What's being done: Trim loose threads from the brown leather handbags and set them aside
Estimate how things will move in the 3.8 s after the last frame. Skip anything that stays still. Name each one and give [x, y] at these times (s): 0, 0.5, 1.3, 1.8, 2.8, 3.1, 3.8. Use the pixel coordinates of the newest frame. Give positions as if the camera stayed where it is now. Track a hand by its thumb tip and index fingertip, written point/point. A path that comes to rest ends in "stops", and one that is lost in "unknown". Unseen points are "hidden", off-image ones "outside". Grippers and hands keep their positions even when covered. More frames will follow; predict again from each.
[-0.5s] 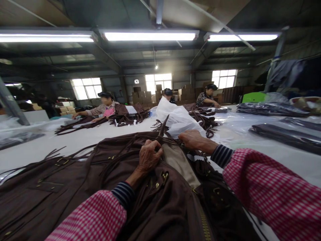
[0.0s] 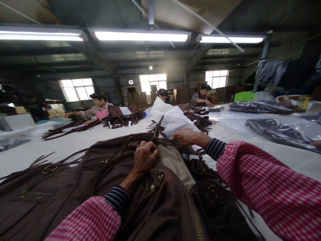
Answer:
brown leather handbag: [158, 191] [160, 191] [157, 194] [158, 196] [159, 196] [157, 194] [154, 195]
left hand: [156, 150]/[155, 151] [156, 149]/[155, 150] [154, 148]/[155, 151] [155, 148]/[156, 150] [155, 154]/[159, 154] [157, 154]/[160, 151] [155, 143]/[151, 140]
right hand: [182, 142]/[177, 142] [173, 142]/[174, 144] [168, 149]/[166, 152] [165, 149]/[165, 151] [164, 151]/[164, 153] [165, 152]/[163, 154] [157, 148]/[157, 149]

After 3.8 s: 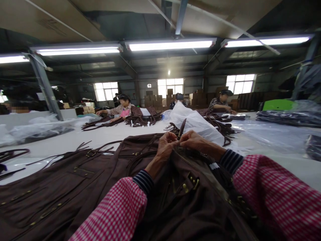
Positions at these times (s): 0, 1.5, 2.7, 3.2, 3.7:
left hand: [181, 142]/[176, 139] [184, 143]/[184, 146] [184, 146]/[183, 149] [182, 145]/[181, 149] [177, 141]/[184, 138]
right hand: [183, 147]/[182, 148] [186, 136]/[187, 138] [182, 144]/[185, 146] [180, 145]/[184, 147] [210, 150]/[211, 151]

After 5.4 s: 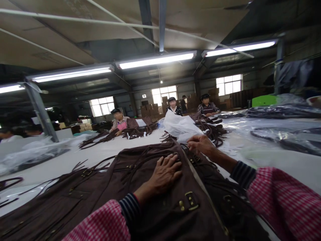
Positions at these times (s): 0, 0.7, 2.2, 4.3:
brown leather handbag: [173, 195] [173, 183] [172, 182] [167, 205]
left hand: [180, 169]/[181, 160] [178, 140]/[175, 144] [177, 140]/[175, 140] outside/[229, 227]
right hand: [188, 146]/[186, 146] [180, 142]/[179, 145] [196, 169]/[198, 172] [239, 235]/[236, 235]

